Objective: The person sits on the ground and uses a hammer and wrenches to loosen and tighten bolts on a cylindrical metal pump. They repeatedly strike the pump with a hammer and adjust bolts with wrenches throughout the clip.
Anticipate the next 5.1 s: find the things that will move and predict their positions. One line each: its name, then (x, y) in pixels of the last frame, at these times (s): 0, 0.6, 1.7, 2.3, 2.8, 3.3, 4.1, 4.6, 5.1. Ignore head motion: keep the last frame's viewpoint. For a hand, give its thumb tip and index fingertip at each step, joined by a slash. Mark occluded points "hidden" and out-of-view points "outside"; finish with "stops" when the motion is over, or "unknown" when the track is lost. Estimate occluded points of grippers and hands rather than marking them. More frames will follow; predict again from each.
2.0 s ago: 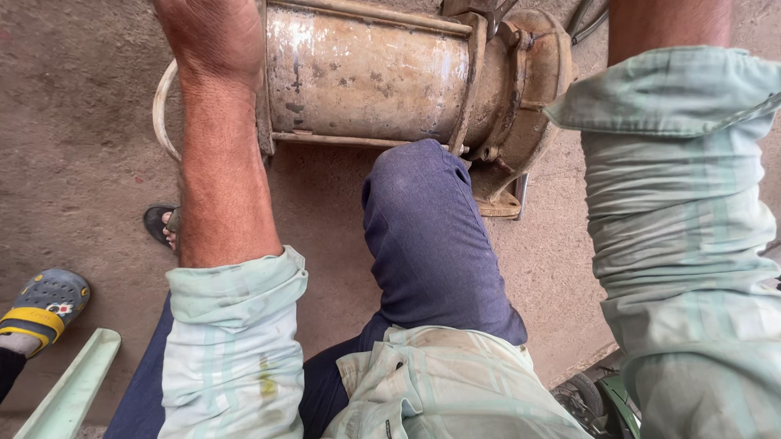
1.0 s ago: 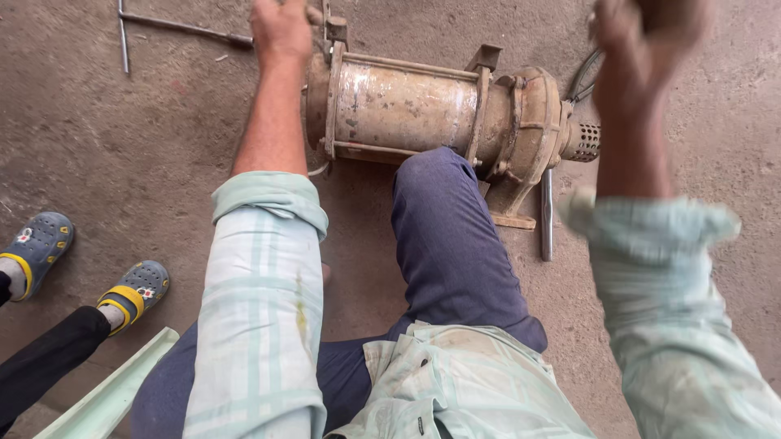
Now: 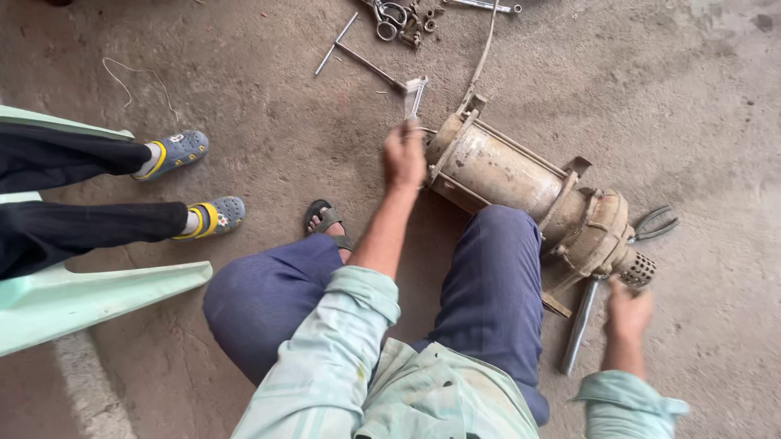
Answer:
steel-handled ball-peen hammer: (583, 317) (594, 304) (678, 319) (489, 80) (432, 123) (460, 1) (517, 117) (612, 291) (774, 353)
long combination wrench: (417, 104) (389, 217) stops
short open-ended wrench: (409, 112) (399, 251) hidden (416, 232) stops
left hand: (413, 123)/(422, 139) (399, 215)/(383, 210) (416, 197)/(407, 201) (439, 206)/(434, 212) (439, 207)/(438, 214) (449, 206)/(448, 213) (435, 203)/(429, 203) (472, 210)/(447, 181) (456, 218)/(432, 170)
right hand: (608, 265)/(630, 273) (555, 313)/(592, 323) (662, 323)/(668, 334) (599, 81)/(601, 64) (525, 76)/(518, 68) (527, 32)/(521, 25) (568, 155)/(578, 149) (578, 301)/(589, 312) (685, 305)/(698, 313)

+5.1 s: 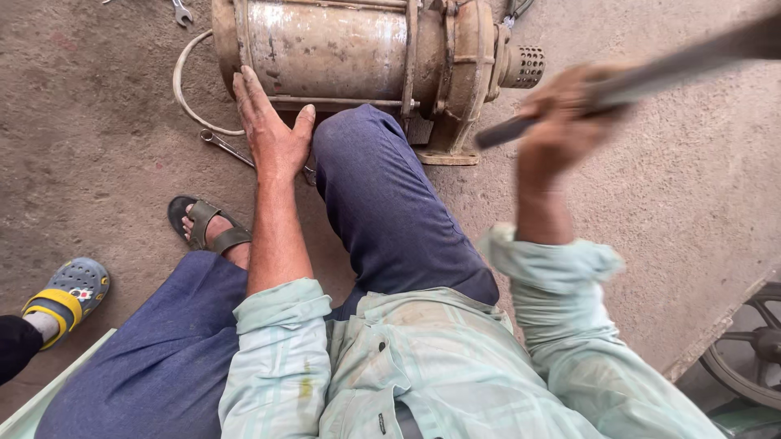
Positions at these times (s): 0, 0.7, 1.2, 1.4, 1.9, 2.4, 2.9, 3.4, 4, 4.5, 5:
steel-handled ball-peen hammer: (659, 76) (458, 77) (572, 48) (499, 71) (528, 121) (481, 77) (562, 129) (509, 155) (502, 147) stops
long combination wrench: (242, 156) (242, 156) (242, 156) (242, 156) (242, 156) (242, 156) (242, 156) (242, 156) (242, 156) (224, 143) (198, 142)
short open-ended wrench: (288, 149) (288, 149) (288, 149) (288, 149) (288, 149) (288, 149) (288, 149) (288, 149) (285, 147) (240, 150) (214, 145)
left hand: (311, 110)/(240, 69) (300, 119)/(239, 61) (298, 122)/(236, 65) (300, 113)/(237, 58) (299, 97)/(236, 57) (303, 91)/(237, 55) (216, 136)/(213, 131) (287, 165)/(273, 164) (280, 153)/(278, 155) (260, 160)/(231, 157) (226, 143)/(226, 141)
right hand: (562, 71)/(577, 72) (476, 111)/(491, 95) (505, 86)/(509, 97) (479, 123)/(496, 116) (504, 154)/(521, 157) (471, 120)/(487, 119) (523, 146)/(532, 154) (502, 155)/(515, 150) (285, 199)/(282, 183) (291, 215)/(291, 196) (275, 190)/(280, 168)

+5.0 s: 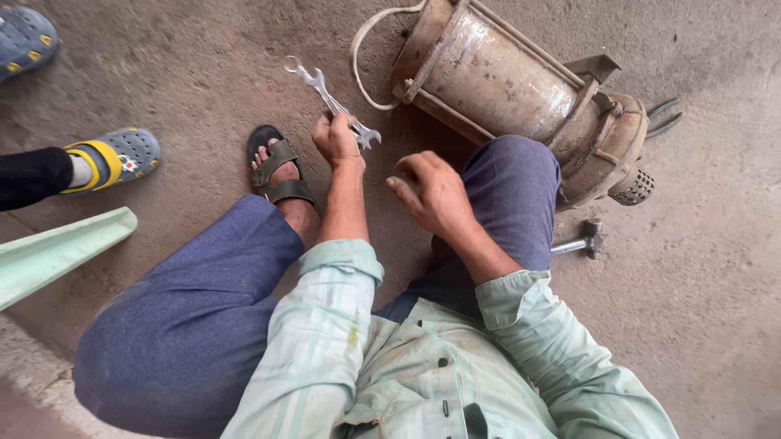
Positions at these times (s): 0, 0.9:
long combination wrench: (327, 100) (550, 60)
short open-ended wrench: (339, 110) outside
left hand: (346, 113)/(347, 111) outside
right hand: (390, 183)/(402, 167) (495, 106)/(495, 106)

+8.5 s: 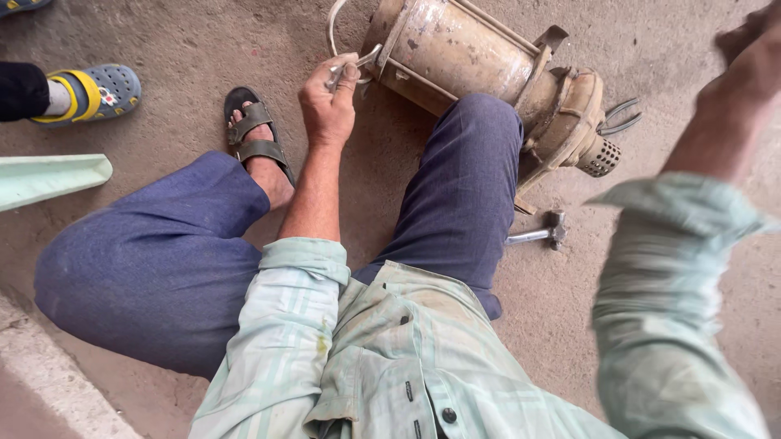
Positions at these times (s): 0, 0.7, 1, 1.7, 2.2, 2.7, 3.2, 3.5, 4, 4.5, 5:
long combination wrench: hidden (559, 124) (541, 138) (474, 165) (470, 168) (503, 176) (485, 190) (478, 188) (476, 182) (472, 186) (485, 186)
short open-ended wrench: (350, 68) (350, 77) (357, 85) (365, 101) (364, 91) (361, 80) (361, 88) (355, 86) (355, 86) (342, 93) (353, 93)
left hand: (353, 62)/(353, 54) (348, 86)/(345, 73) (351, 107)/(352, 94) (360, 120)/(363, 89) (363, 87)/(365, 91) (364, 78)/(364, 59) (364, 89)/(369, 73) (353, 90)/(360, 73) (352, 90)/(359, 73) (338, 90)/(340, 105) (350, 94)/(355, 122)
right hand: outside/(756, 0) (542, 158)/(534, 162) (525, 168)/(518, 171) (494, 265)/(500, 262) (454, 285)/(462, 283) (457, 246)/(467, 245) (452, 233)/(462, 230) (445, 221)/(455, 218) (445, 221)/(454, 217) (465, 211)/(454, 219) (472, 194)/(460, 203)

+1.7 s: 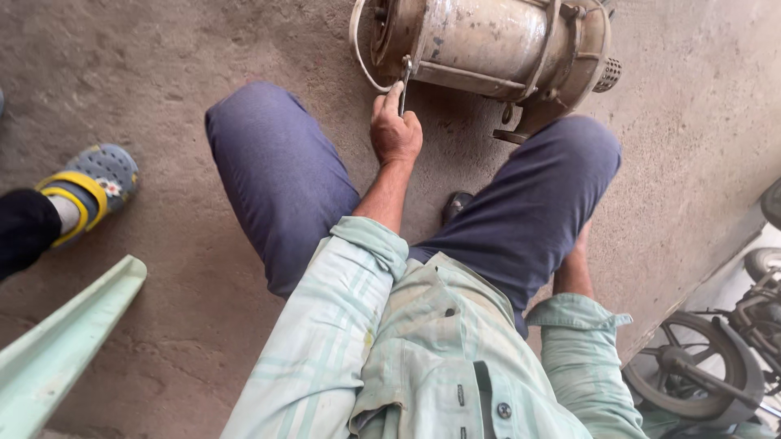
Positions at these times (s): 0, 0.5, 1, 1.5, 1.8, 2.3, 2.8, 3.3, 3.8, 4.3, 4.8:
long combination wrench: (508, 113) (507, 118) (550, 115) (537, 133) (530, 134) (526, 129) (513, 134) (528, 129) (540, 107) (526, 134) (568, 157)
short open-ended wrench: (404, 90) (403, 81) (403, 72) (394, 79) (391, 80) (394, 80) (379, 90) (392, 87) (403, 91) (389, 85) (384, 90)
left hand: (404, 111)/(398, 79) (403, 78)/(402, 80) (408, 70)/(398, 50) (399, 79)/(396, 61) (393, 85)/(390, 65) (394, 85)/(391, 65) (378, 89)/(378, 103) (397, 90)/(397, 114) (403, 90)/(403, 107) (396, 86)/(391, 109) (405, 82)/(381, 109)
right hand: (563, 194)/(561, 190) (535, 225)/(535, 220) (530, 191)/(533, 186) (523, 182)/(527, 176) (514, 174)/(517, 168) (513, 174)/(516, 168) (517, 158)/(504, 169) (521, 141)/(508, 153) (465, 94)/(459, 106) (517, 139)/(506, 145) (572, 160)/(558, 161)

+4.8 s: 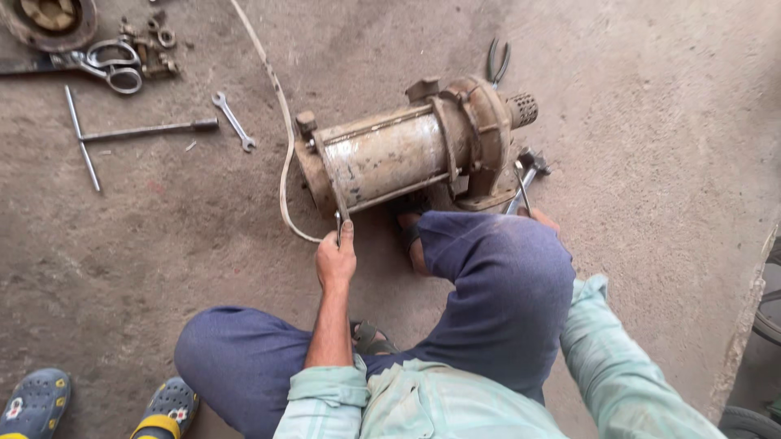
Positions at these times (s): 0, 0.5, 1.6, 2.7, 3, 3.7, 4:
cylindrical metal pump: (409, 149) (409, 149) (406, 105) (395, 23) (397, 26) (387, 23) (387, 23)
long combination wrench: (525, 198) (535, 205) (549, 152) outside outside hidden hidden
short open-ended wrench: (338, 232) (280, 245) (174, 210) (222, 149) (274, 187) (285, 176) (282, 178)
white power cable: (283, 189) (283, 189) (193, 204) (241, 132) (204, 88) stops
left hand: (349, 220)/(345, 243) (297, 231)/(292, 248) (199, 187)/(199, 202) (232, 131)/(239, 147) (279, 179)/(282, 175) (298, 190)/(298, 187) (291, 181)/(295, 182)
right hand: (527, 201)/(519, 202) (531, 190)/(514, 187) (540, 136)/(513, 130) outside outside/(524, 2) (432, 158)/(439, 161) (472, 126)/(478, 131)

